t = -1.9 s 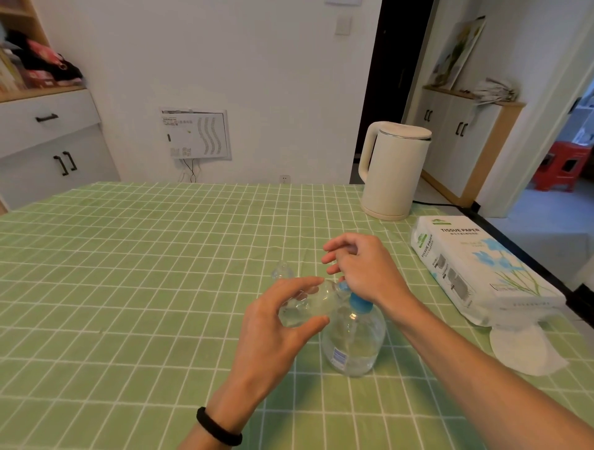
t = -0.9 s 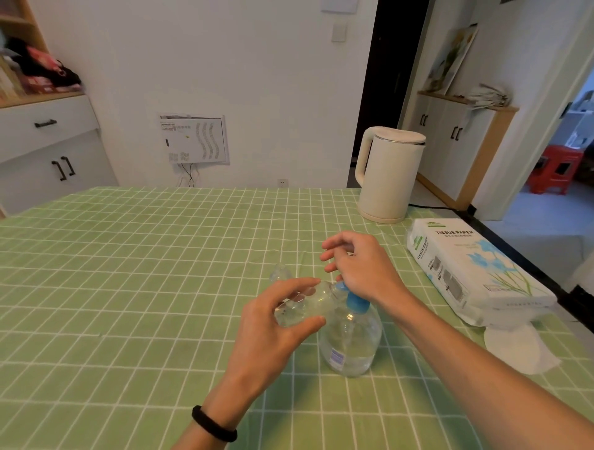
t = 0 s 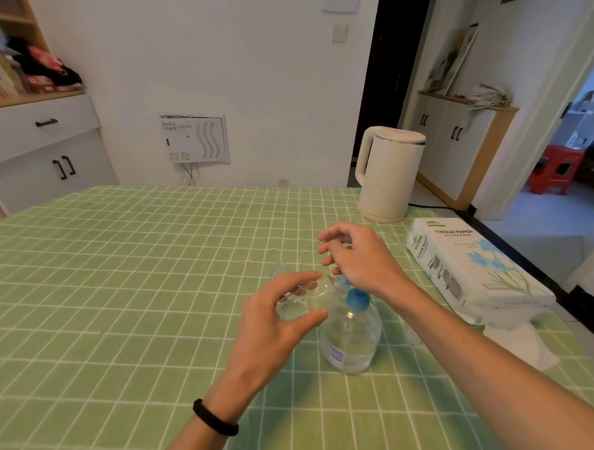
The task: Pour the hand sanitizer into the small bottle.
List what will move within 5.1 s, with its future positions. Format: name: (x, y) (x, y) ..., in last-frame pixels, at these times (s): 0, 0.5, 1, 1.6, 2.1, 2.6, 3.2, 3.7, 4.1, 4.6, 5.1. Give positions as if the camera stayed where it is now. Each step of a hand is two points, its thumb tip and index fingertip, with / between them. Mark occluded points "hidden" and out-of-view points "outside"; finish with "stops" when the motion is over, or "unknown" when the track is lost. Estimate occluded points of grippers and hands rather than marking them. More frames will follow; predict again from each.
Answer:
right hand: (334, 239)/(319, 238) (339, 253)/(321, 251) (339, 251)/(321, 249) (338, 239)/(319, 238) (340, 249)/(322, 246) (341, 250)/(324, 246) (340, 244)/(324, 240) (341, 249)/(325, 245) (343, 252)/(323, 249) (338, 247)/(323, 242) (342, 255)/(323, 250)

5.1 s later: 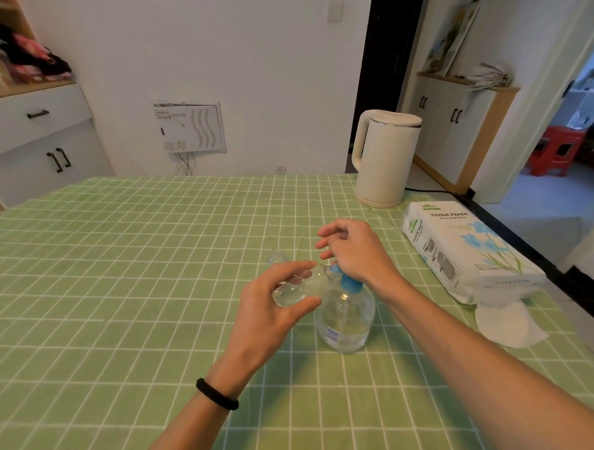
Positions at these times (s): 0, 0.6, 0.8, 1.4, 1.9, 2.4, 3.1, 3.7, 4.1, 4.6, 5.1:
right hand: (337, 239)/(319, 235) (331, 240)/(316, 237) (332, 241)/(318, 237) (332, 238)/(318, 234) (329, 231)/(319, 227) (334, 239)/(318, 236) (332, 240)/(318, 237) (328, 230)/(315, 231) (329, 237)/(317, 239) (331, 238)/(316, 238) (328, 230)/(317, 228)

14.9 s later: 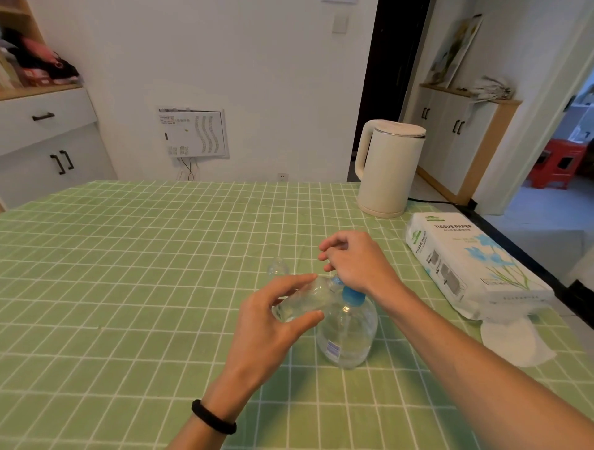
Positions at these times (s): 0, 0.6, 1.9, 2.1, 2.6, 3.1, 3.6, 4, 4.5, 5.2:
right hand: (329, 249)/(317, 250) (327, 241)/(317, 240) (332, 250)/(320, 249) (330, 241)/(318, 238) (339, 249)/(319, 248) (334, 248)/(319, 247) (334, 239)/(321, 238) (336, 245)/(320, 245) (332, 237)/(320, 235) (334, 239)/(320, 238)

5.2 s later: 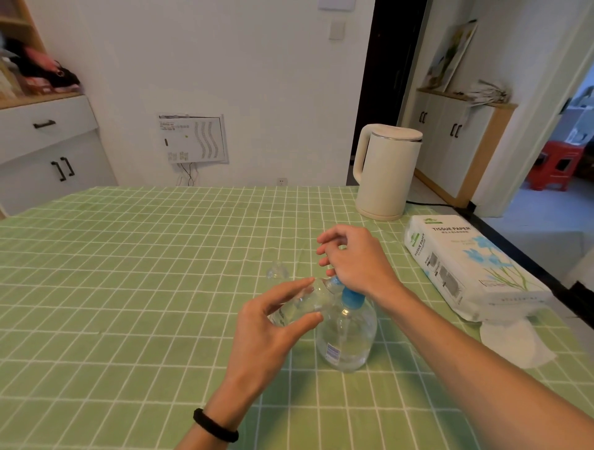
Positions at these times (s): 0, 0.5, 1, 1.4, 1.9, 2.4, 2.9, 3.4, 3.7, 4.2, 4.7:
right hand: (332, 241)/(318, 241) (333, 251)/(317, 250) (327, 242)/(317, 241) (331, 251)/(318, 250) (330, 245)/(318, 243) (332, 248)/(317, 245) (336, 253)/(319, 250) (328, 243)/(315, 244) (335, 254)/(317, 253) (326, 245)/(315, 245) (334, 253)/(317, 253)

